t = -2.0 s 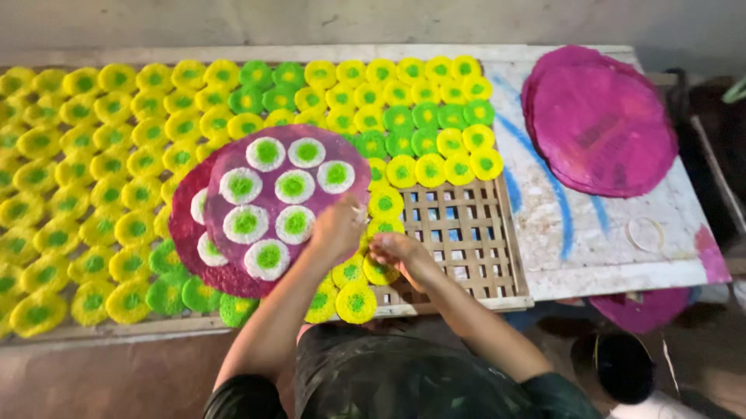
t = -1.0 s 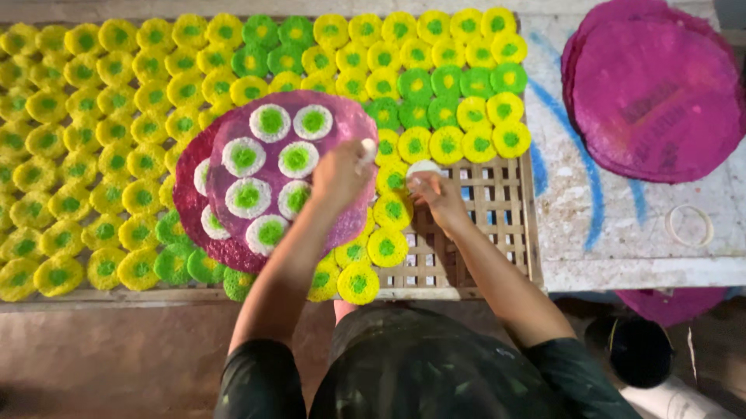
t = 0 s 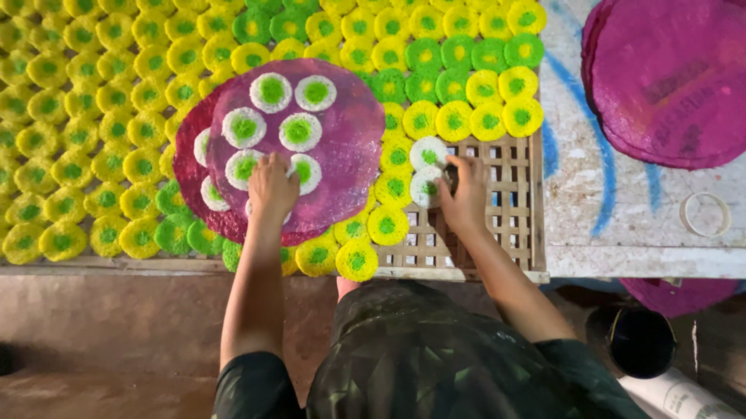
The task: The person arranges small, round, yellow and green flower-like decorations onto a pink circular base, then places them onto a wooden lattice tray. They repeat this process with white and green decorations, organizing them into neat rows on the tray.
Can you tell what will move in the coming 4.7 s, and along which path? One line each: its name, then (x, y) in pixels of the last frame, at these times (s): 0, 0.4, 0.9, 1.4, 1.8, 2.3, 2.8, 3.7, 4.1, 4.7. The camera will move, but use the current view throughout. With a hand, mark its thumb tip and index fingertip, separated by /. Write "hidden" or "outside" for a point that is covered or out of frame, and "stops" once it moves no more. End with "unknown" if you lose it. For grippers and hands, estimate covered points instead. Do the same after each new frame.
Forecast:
white disc with green center: (302, 173) (399, 209) (418, 222) (423, 218) stops
white disc with green center: (256, 211) (256, 211) (262, 206) (355, 223) (375, 248) (375, 254) (377, 258) (392, 254) stops
white disc with green center: (245, 170) (245, 170) (245, 170) (245, 170) (245, 170) (248, 161) (274, 215) (428, 257) (430, 257) (433, 250)
white disc with green center: (300, 132) (300, 132) (300, 132) (300, 132) (300, 132) (300, 132) (300, 132) (300, 132) (307, 129) (469, 158)
left hand: (297, 173)/(282, 163) (386, 226)/(378, 202) (256, 202)/(238, 190) (346, 240)/(339, 224) (237, 190)/(216, 171) (243, 166)/(227, 144) (267, 218)/(264, 215) (292, 140)/(272, 125) (298, 128)/(287, 120) (357, 113)/(347, 93)
right hand: (438, 179)/(448, 159) (407, 205)/(398, 197) (418, 222)/(420, 200) (387, 219)/(372, 216) (380, 252)/(375, 230) (388, 244)/(387, 222) (381, 248)/(375, 238) (436, 257)/(432, 235) (432, 237)/(434, 216) (475, 158)/(471, 151)

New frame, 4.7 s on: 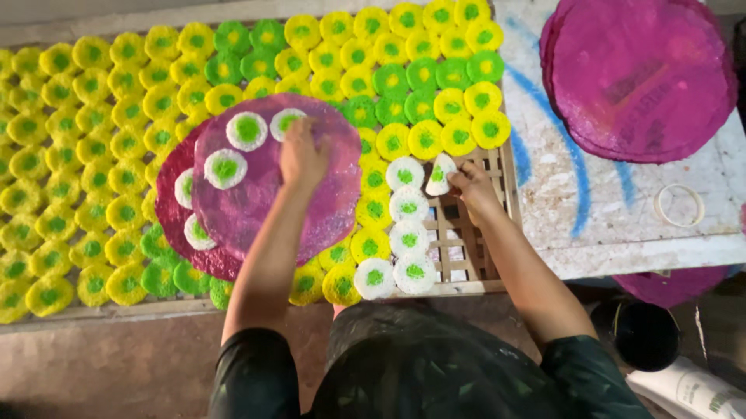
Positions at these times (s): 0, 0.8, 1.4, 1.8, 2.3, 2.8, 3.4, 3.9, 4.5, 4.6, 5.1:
translucent pink round sheet: (276, 180) (276, 180) (276, 180) (276, 180) (276, 180) (276, 180) (353, 172) (268, 165) (380, 164) (397, 156) (614, 85)
white disc with green center: (288, 125) (356, 148) (454, 166) (456, 167) stops
white disc with green center: (246, 130) (246, 130) (246, 130) (280, 127) (485, 155) (487, 159) (490, 171) stops
white disc with green center: (225, 169) (225, 169) (225, 169) (225, 169) (225, 169) (229, 167) (389, 196) (436, 205) (434, 208) stops
left hand: (328, 142)/(316, 124) (362, 163)/(356, 152) (250, 139)/(219, 121) (295, 140)/(278, 130) (279, 164)/(258, 150) (232, 172)/(198, 162) (380, 212)/(353, 177) (240, 205)/(218, 193) (413, 231)/(403, 198) (418, 232)/(408, 199) (259, 186)/(244, 171)
right hand: (448, 174)/(444, 167) (403, 168)/(396, 166) (460, 169)/(463, 151) (429, 170)/(435, 153) (480, 158)/(485, 143) (491, 165)/(506, 141) (389, 189)/(388, 178) (438, 201)/(436, 185) (423, 194)/(426, 177) (471, 155)/(474, 149) (643, 115)/(645, 119)

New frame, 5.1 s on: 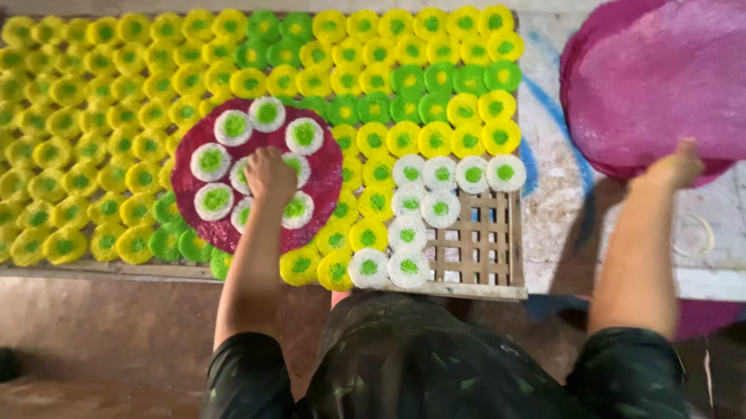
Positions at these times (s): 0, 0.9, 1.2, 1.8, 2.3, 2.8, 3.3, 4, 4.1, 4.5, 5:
translucent pink round sheet: (664, 93) (666, 113) stops
white disc with green center: (293, 170) (459, 242) (450, 241) (458, 235) stops
white disc with green center: (296, 209) (296, 209) (301, 207) (356, 219) (473, 267) (462, 268) stops
white disc with green center: (245, 215) (245, 215) (245, 215) (245, 215) (245, 215) (272, 210) (423, 246) (482, 204) (481, 204) (486, 201) (486, 201)
white disc with green center: (244, 175) (244, 175) (244, 175) (244, 175) (244, 175) (244, 175) (244, 175) (256, 174) (261, 171) (450, 207) (512, 190)
left hand: (286, 167)/(273, 151) (303, 214)/(289, 186) (287, 207)/(281, 194) (357, 232)/(351, 220) (273, 195)/(244, 174) (263, 208)/(253, 193) (398, 261)/(392, 233) (249, 175)/(235, 170) (260, 171)/(247, 166) (406, 208)/(398, 183) (301, 134)/(270, 125)
right hand: (692, 129)/(694, 133) (454, 235)/(454, 218) (445, 238)/(448, 220) (426, 251)/(412, 243) (480, 266)/(475, 256) (471, 259)/(478, 241) (430, 242)/(425, 231) (484, 200)/(490, 182) (478, 202)/(486, 184) (463, 206)/(460, 191) (509, 201)/(521, 177)

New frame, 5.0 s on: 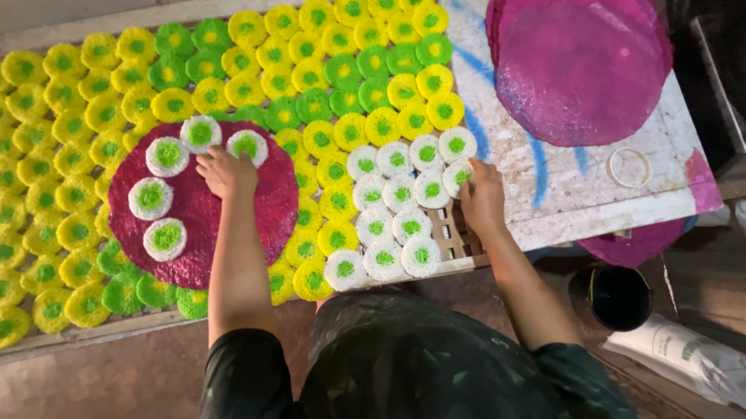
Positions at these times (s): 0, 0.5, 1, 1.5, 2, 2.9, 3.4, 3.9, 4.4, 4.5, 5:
white disc with green center: (246, 148) (327, 148) (446, 232) (441, 235) (445, 232) stops
white disc with green center: (150, 198) (150, 198) (150, 198) (158, 204) (183, 203) (457, 217) (475, 224) stops
white disc with green center: (164, 239) (164, 239) (164, 239) (164, 239) (164, 239) (143, 246) (248, 222) (446, 258) (449, 261) stops
white disc with green center: (200, 134) (200, 134) (200, 134) (200, 134) (200, 134) (200, 134) (200, 134) (200, 134) (200, 134) (208, 147) (237, 141)
left hand: (248, 155)/(214, 152) (334, 164)/(325, 149) (321, 207)/(312, 190) (168, 204)/(139, 197) (194, 213)/(182, 203) (144, 261)/(114, 253) (251, 239)/(240, 233) (353, 235)/(340, 211) (227, 180)/(209, 165) (208, 166)/(189, 145) (251, 157)/(231, 145)
right hand: (465, 186)/(472, 160) (440, 191)/(433, 181) (451, 231)/(451, 214) (459, 228)/(470, 204) (449, 233)/(450, 218) (459, 223)/(466, 206) (420, 237)/(413, 225) (446, 261)/(445, 244) (458, 253)/(470, 228) (457, 254)/(465, 232) (447, 252)/(445, 238)

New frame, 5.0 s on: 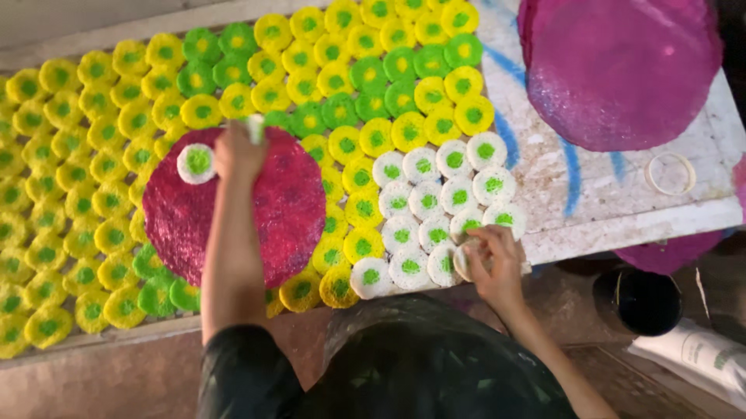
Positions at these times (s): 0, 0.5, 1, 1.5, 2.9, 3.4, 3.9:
dark magenta round sheet: (234, 207) (234, 207) (234, 207) (242, 198) (628, 53) hidden hidden
white disc with green center: (254, 129) (507, 248) (487, 248) (518, 253) (518, 253) hidden hidden
white disc with green center: (197, 163) (197, 163) (197, 163) (198, 152) (182, 258) outside outside
left hand: (269, 145)/(249, 133) (421, 260)/(415, 237) (376, 249)/(370, 233) (208, 156)/(180, 161) (198, 254)/(195, 232) outside outside
right hand: (467, 248)/(467, 232) (509, 251)/(509, 239) (499, 250)/(505, 232) (430, 243)/(430, 225) (645, 48)/(661, 46) unknown

